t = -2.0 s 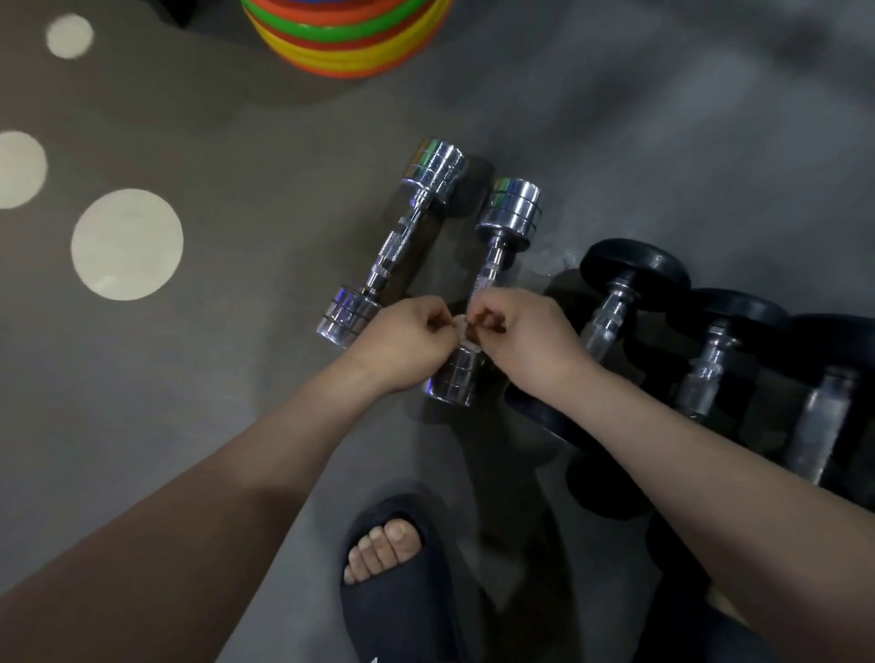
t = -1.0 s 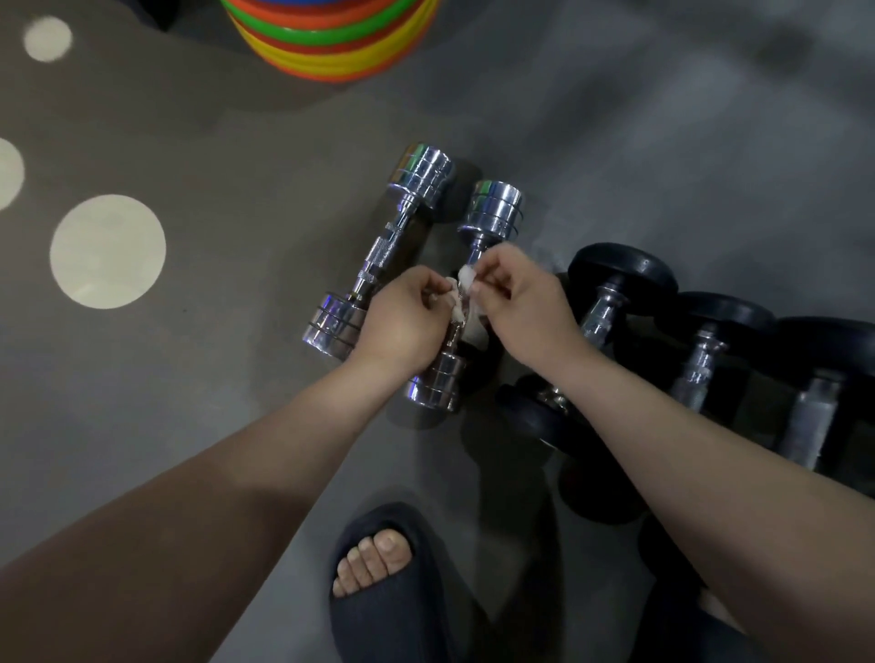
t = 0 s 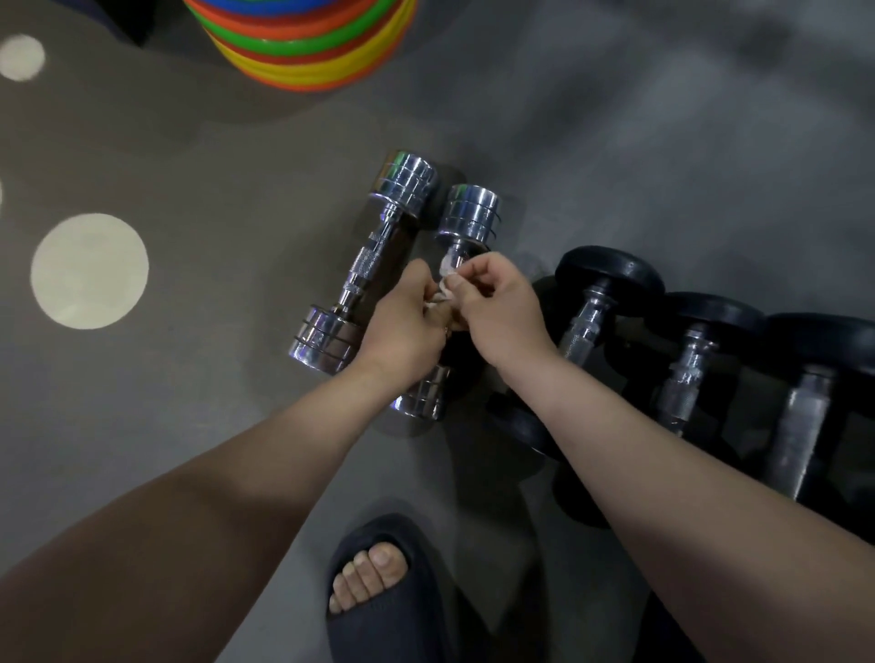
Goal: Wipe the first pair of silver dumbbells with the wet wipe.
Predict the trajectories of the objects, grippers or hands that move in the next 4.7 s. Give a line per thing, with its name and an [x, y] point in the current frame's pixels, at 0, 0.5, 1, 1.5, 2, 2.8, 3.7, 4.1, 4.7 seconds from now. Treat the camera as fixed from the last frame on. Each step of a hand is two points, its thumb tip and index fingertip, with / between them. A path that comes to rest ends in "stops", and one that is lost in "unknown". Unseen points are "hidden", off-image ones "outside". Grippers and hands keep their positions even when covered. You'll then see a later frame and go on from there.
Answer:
white wet wipe: [446, 280] [445, 279] [457, 330] [455, 327] [450, 294] [436, 290] [447, 269] [432, 281] [411, 299]
silver dumbbell: [446, 298] [446, 298] [446, 298] [446, 298] [446, 298] [432, 312] [433, 301] [432, 300] [422, 299]
left hand: [443, 296]/[429, 300] [413, 303]/[431, 291] [407, 322]/[423, 304] [437, 337]/[432, 337] [440, 365]/[408, 333] [413, 398]/[387, 357] [423, 397]/[393, 361] [401, 391]/[370, 367] [396, 392]/[364, 368]
right hand: [451, 277]/[454, 282] [436, 289]/[456, 296] [456, 328]/[450, 323] [470, 312]/[483, 297] [460, 285]/[458, 274] [440, 293]/[428, 277] [462, 272]/[450, 258] [414, 329]/[408, 330] [417, 298]/[429, 310]

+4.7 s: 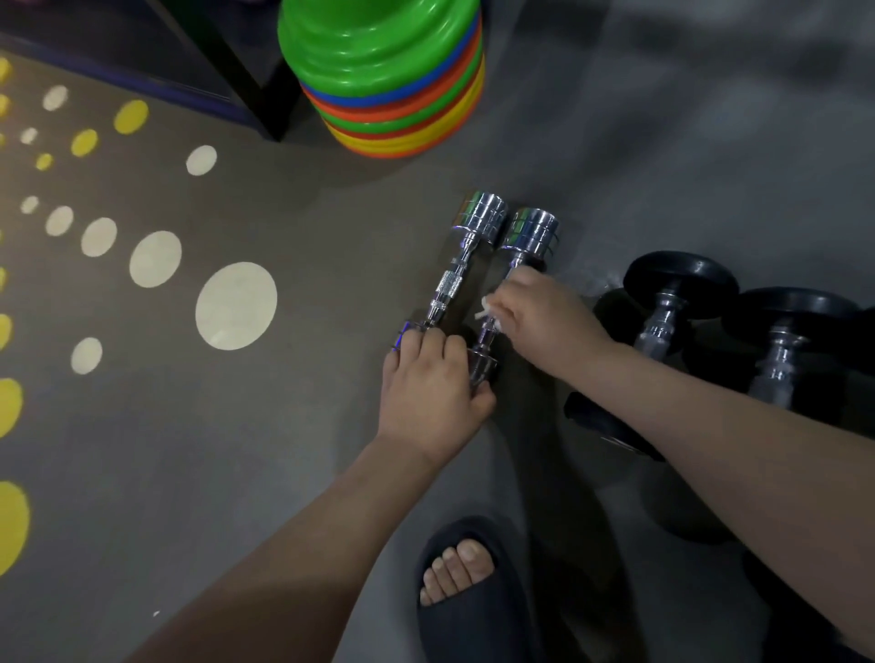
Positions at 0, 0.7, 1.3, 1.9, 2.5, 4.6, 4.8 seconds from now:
white wet wipe: [489, 309] [500, 294] [532, 311] [547, 292] [519, 332] [495, 302] [501, 288]
silver dumbbell: [502, 301] [497, 301] [543, 322] [539, 320] [543, 322] [489, 291] [490, 291]
left hand: [479, 388]/[451, 369] [466, 384]/[455, 351] [545, 412]/[508, 391] [530, 405]/[490, 387] [530, 417]/[487, 385] [474, 373]/[437, 339] [476, 374]/[437, 337]
right hand: [495, 307]/[505, 318] [512, 300]/[501, 296] [543, 306]/[544, 317] [556, 284]/[561, 289] [525, 329]/[533, 336] [494, 312]/[492, 307] [501, 287]/[503, 282]

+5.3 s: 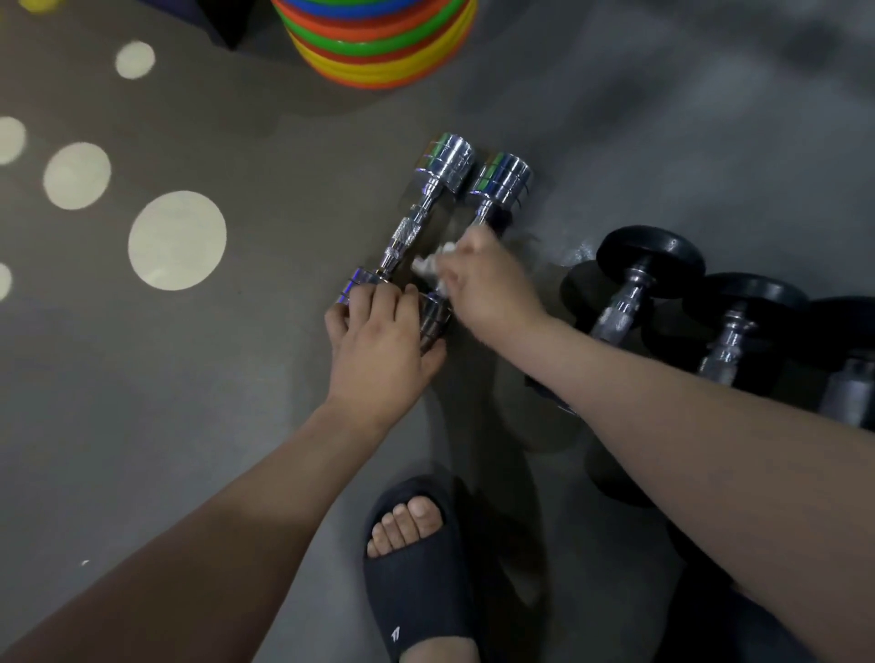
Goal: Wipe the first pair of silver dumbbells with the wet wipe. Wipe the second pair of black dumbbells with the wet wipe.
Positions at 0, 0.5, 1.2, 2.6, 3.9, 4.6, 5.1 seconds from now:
white wet wipe: [433, 265] [617, 342] [748, 326] [585, 278] [601, 276] [608, 306] [603, 277]
silver dumbbell: [463, 253] [486, 243] [500, 255] stops
small black dumbbell with chrome handle: [615, 319] [615, 319] [615, 319] [577, 313] stops
left hand: [436, 344]/[406, 299] [509, 328]/[482, 305] [577, 404]/[549, 395] [579, 387]/[545, 366] [600, 400]/[527, 334] stops
right hand: [441, 272]/[444, 274] [630, 334]/[648, 357] [762, 313]/[741, 330] [623, 292]/[601, 279] [620, 305]/[602, 290] [634, 291]/[627, 289] [636, 285]/[624, 263]

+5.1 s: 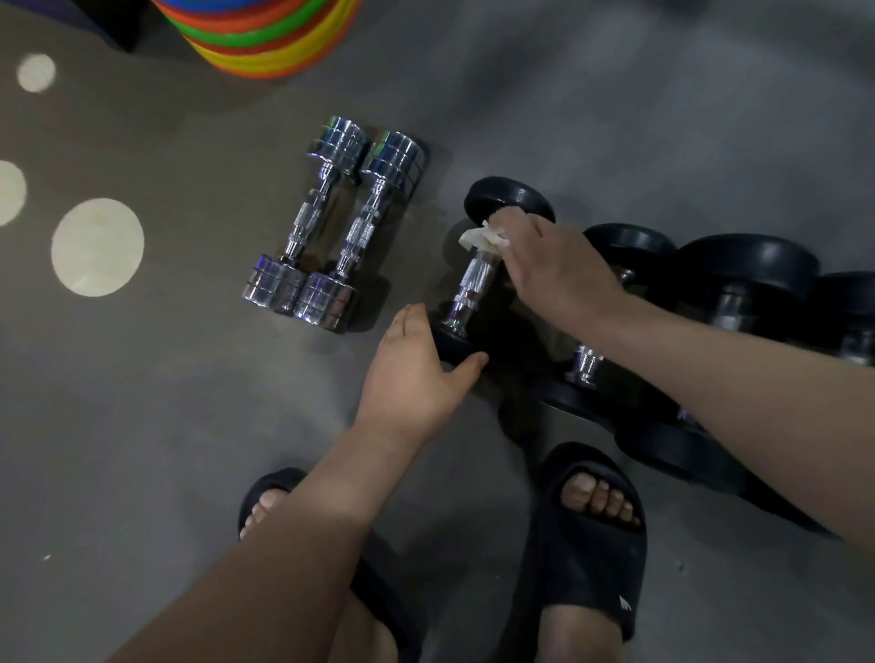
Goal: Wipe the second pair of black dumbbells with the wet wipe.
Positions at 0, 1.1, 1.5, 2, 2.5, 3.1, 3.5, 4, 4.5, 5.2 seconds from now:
white wet wipe: [483, 241] [448, 260] [441, 241] [412, 299] [428, 256] [432, 257] [429, 252] [430, 259] [438, 247] [444, 244]
small black dumbbell with chrome handle: [474, 279] [460, 271] [446, 265] [445, 259] [433, 256] stops
left hand: [482, 352]/[418, 299] [453, 334]/[403, 291] [424, 326]/[387, 300] [431, 334]/[380, 297] [417, 322]/[363, 288] [418, 324]/[365, 290] [418, 324]/[367, 292] [418, 323]/[366, 288] stops
right hand: [512, 245]/[501, 225] [472, 276]/[454, 260] [463, 256]/[463, 250] [442, 303]/[424, 298] [447, 266]/[435, 257] [446, 269]/[436, 254] [442, 264]/[439, 256] [440, 267]/[431, 255] [450, 275]/[436, 261] [451, 246]/[449, 241]

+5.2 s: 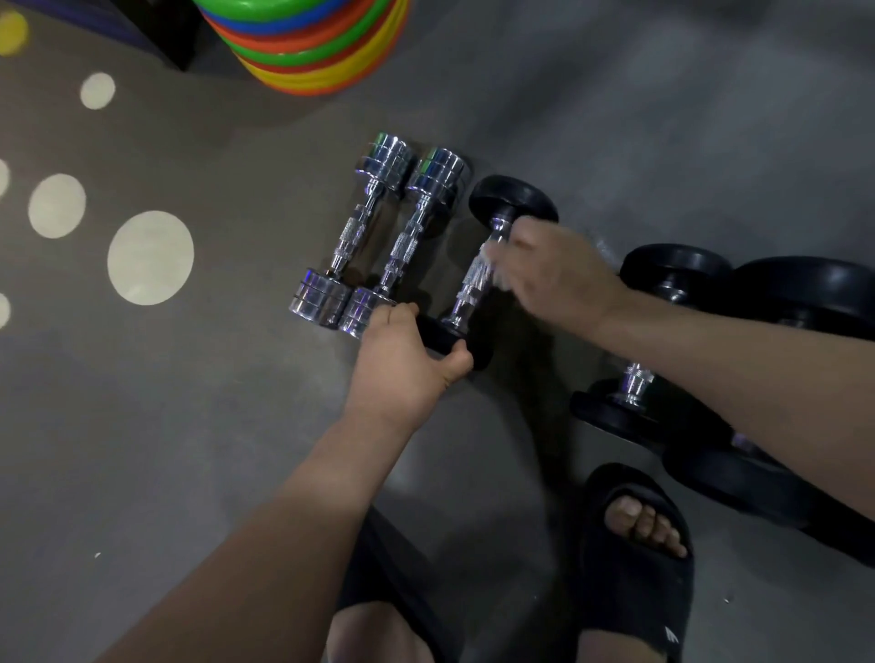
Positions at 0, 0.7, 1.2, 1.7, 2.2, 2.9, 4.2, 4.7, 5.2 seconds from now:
white wet wipe: [492, 262] [507, 238] [499, 224] [497, 243] [501, 253] [530, 262] [515, 318] [458, 286] [463, 254]
small black dumbbell with chrome handle: [477, 276] [486, 279] [486, 280] [485, 279] [486, 281] [522, 292] [523, 295] [473, 271] [467, 268]
left hand: [461, 341]/[410, 303] [477, 352]/[423, 314] [478, 353]/[427, 322] [479, 349]/[427, 317] [480, 354]/[426, 317] [510, 374]/[483, 355] [502, 370]/[462, 347] [469, 343]/[423, 313] [485, 350]/[428, 308]
right hand: [501, 265]/[496, 259] [520, 240]/[513, 229] [512, 220]/[516, 229] [500, 258]/[498, 244] [506, 261]/[505, 247] [548, 267]/[543, 246] [531, 330]/[508, 310] [469, 310]/[461, 298] [469, 247]/[460, 238]

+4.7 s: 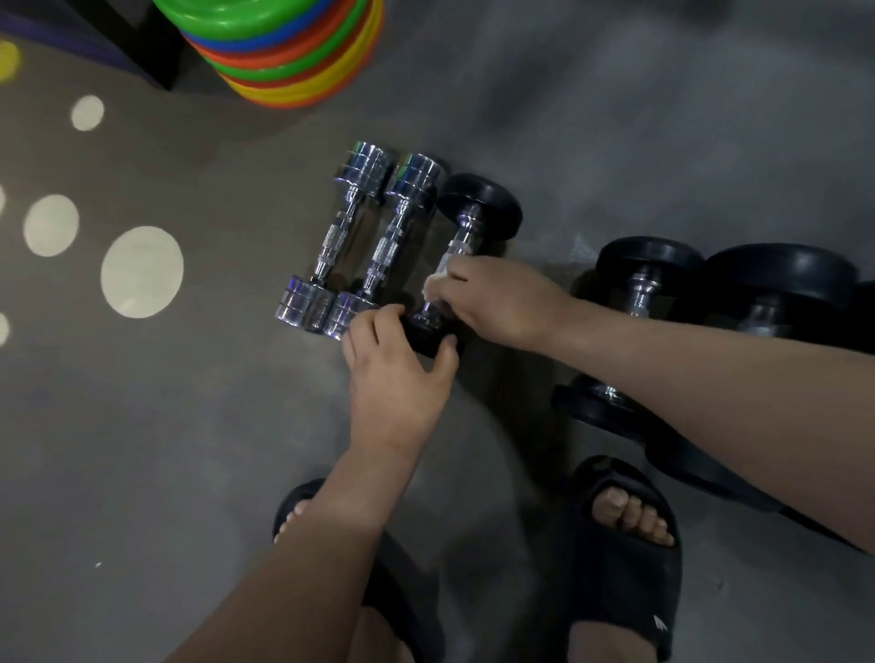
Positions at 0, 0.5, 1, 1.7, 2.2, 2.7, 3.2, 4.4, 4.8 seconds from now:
white wet wipe: [436, 286] [439, 254] [474, 281] [453, 263] [461, 281] [455, 282] [514, 286] [476, 339] [489, 317]
small black dumbbell with chrome handle: [448, 271] [443, 268] [473, 291] [452, 289] [452, 288] [454, 292] [501, 312] [498, 309] [496, 307]
left hand: [447, 341]/[402, 313] [465, 347]/[407, 309] [474, 357]/[424, 324] [479, 371]/[429, 345] [473, 373]/[437, 349] [476, 373]/[424, 335] [518, 397]/[460, 354] [509, 397]/[452, 354] [505, 393]/[448, 349]
right hand: [448, 309]/[440, 297] [445, 248]/[435, 239] [477, 274]/[463, 272] [460, 264]/[458, 257] [472, 283]/[464, 279] [455, 271]/[451, 267] [527, 271]/[523, 270] [483, 354]/[472, 349] [489, 327]/[479, 311]

